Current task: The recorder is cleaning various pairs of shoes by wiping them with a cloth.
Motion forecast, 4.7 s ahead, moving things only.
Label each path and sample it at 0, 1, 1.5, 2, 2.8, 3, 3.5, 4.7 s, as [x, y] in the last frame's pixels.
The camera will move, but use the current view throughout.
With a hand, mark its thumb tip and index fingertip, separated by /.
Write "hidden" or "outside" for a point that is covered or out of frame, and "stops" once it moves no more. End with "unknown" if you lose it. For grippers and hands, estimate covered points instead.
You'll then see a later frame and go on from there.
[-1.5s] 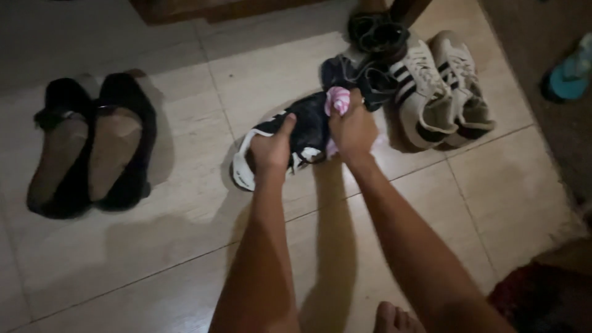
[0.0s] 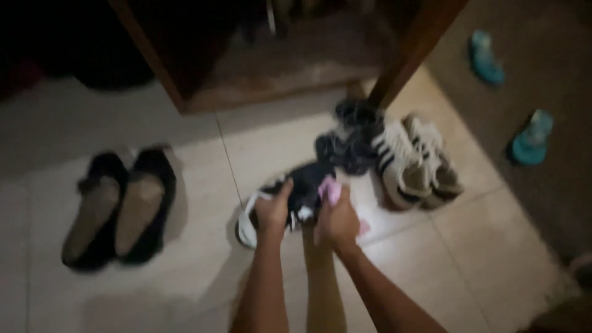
black sneaker with white heel: [290, 197] outside hidden outside outside outside hidden hidden
pink striped cloth: [331, 194] hidden hidden hidden hidden hidden [364, 217] [438, 177]
white sneaker with black stripes: [433, 159] [433, 159] [433, 159] [433, 159] [433, 159] [433, 159] [433, 159] [460, 187]
white sneaker with black stripes: [399, 164] [399, 164] [399, 164] [399, 164] [399, 164] [399, 164] [399, 164] [425, 187]
left hand: [291, 181]/[276, 186] outside unknown
right hand: [326, 197]/[342, 187] [376, 127]/outside unknown

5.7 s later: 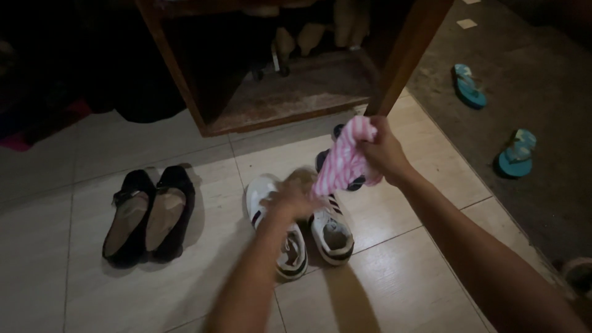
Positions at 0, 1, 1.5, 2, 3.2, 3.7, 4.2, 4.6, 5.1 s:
pink striped cloth: [346, 157] [299, 192] [291, 168] [336, 180] [327, 184] [293, 170] [311, 179] [304, 181] [307, 171]
white sneaker with black stripes: [329, 225] [297, 220] [299, 217] [307, 215] [312, 217] [315, 219] [309, 217] [306, 218] [311, 215]
white sneaker with black stripes: [276, 227] [238, 216] stops
left hand: [329, 207]/[307, 182] [281, 209]/[281, 205] [284, 214]/[289, 195] [282, 215]/[286, 205] [286, 216]/[289, 210] [314, 204]/[289, 202] [307, 207]/[303, 212] [296, 203]/[302, 202] [292, 192]/[305, 192]
right hand: [360, 143]/[370, 120] [302, 208]/[297, 188] [305, 189]/[296, 164] [342, 189]/[341, 169] [336, 184]/[334, 170] [311, 171]/[312, 154] [312, 181]/[310, 163] [301, 195]/[302, 182] [308, 190]/[305, 170]

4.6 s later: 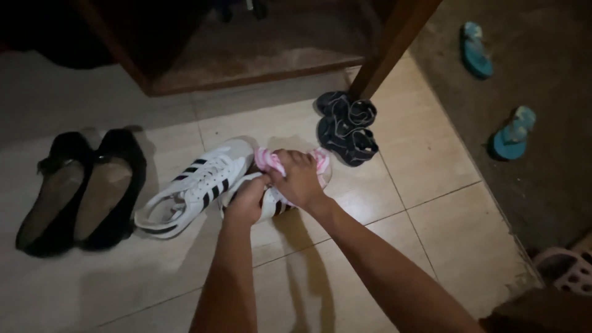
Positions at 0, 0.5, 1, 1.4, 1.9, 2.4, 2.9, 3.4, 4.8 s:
pink striped cloth: [273, 161] [280, 150] [309, 144] [313, 171] [290, 169] [276, 186] [265, 182] [289, 162] [328, 151]
white sneaker with black stripes: [278, 194] [283, 193] [285, 189] [281, 191] [280, 191] [286, 179] [292, 178] [280, 190] [292, 181]
left hand: [268, 176]/[275, 175] [263, 164]/[279, 164] [250, 160]/[284, 169] [240, 158]/[282, 169] [244, 154]/[285, 160] [242, 153]/[280, 162] [242, 154]/[278, 156] [244, 153]/[285, 163] [249, 153]/[282, 158]
right hand: [272, 171]/[274, 155] [281, 164]/[279, 140] [306, 151]/[309, 130] [320, 184]/[313, 161] [303, 181]/[291, 158] [290, 188]/[278, 170] [278, 191]/[270, 172] [295, 177]/[294, 152] [332, 154]/[327, 136]

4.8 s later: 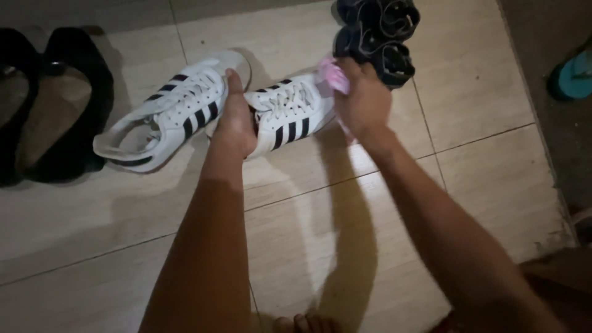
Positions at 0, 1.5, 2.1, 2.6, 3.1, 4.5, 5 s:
pink striped cloth: [335, 80] [335, 102] [199, 129] [296, 81] [313, 84] [307, 40] [310, 82]
white sneaker with black stripes: [285, 114] [277, 115] [280, 113] [268, 118] [273, 96] [278, 95] [282, 94]
left hand: [232, 68]/[276, 83] [261, 86]/[259, 102] [286, 133]/[278, 108] [291, 114]/[287, 104] [269, 87]/[276, 78] [272, 89]/[280, 88] [274, 85]/[283, 78]
right hand: [339, 85]/[338, 59] [331, 99]/[339, 82] [212, 137]/[197, 124] [298, 95]/[303, 65] [316, 74]/[324, 55] [303, 44]/[318, 22] [313, 80]/[323, 63]

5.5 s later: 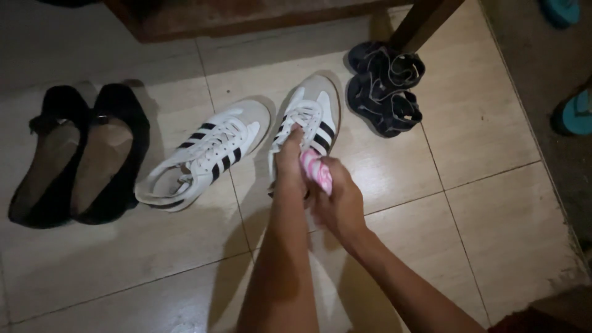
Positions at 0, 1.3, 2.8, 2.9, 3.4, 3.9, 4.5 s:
pink striped cloth: [316, 171] [370, 61] [302, 112] [256, 117] [320, 100] [369, 149] [345, 137]
white sneaker with black stripes: [307, 128] [313, 86] [284, 157] [289, 163] [288, 149] stops
left hand: [294, 125]/[300, 122] [297, 92]/[310, 104] [253, 144]/[246, 115] [255, 145]/[239, 131] [249, 144]/[239, 122] [241, 145]/[231, 120] [241, 147]/[233, 125]
right hand: [317, 176]/[320, 158] [342, 40]/outside [298, 96]/[306, 66] [270, 131]/[273, 92] [318, 98]/[328, 75] [359, 124]/[365, 105] [341, 126]/[343, 103]

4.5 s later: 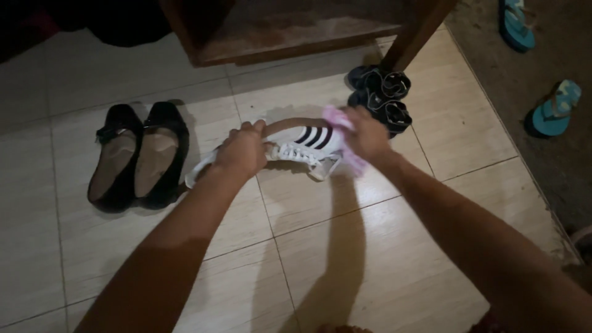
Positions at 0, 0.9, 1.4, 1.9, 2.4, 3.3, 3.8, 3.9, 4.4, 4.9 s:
pink striped cloth: [344, 137] [327, 121] [359, 142] [348, 152] [325, 74] [332, 82] [313, 123] [316, 121] [308, 127] [313, 125]
white sneaker with black stripes: [303, 145] [300, 149] [304, 150] [300, 148] [311, 108] [304, 118] [281, 125] [280, 126] [277, 127] [287, 123]
left hand: [269, 145]/[262, 131] [270, 151]/[263, 135] [270, 157]/[268, 136] [268, 159]/[272, 130] [326, 130]/[291, 86] [303, 129]/[276, 78] [285, 116]/[264, 71] [287, 90]/[265, 78] [282, 127]/[237, 75] [290, 126]/[255, 68]
right hand: [341, 128]/[341, 113] [321, 114]/[325, 93] [348, 128]/[354, 115] [337, 125]/[333, 132] [325, 80]/[330, 42] [326, 73]/[323, 70] [309, 114]/[313, 93] [305, 101]/[304, 89] [306, 119]/[304, 101] [311, 113]/[321, 91]

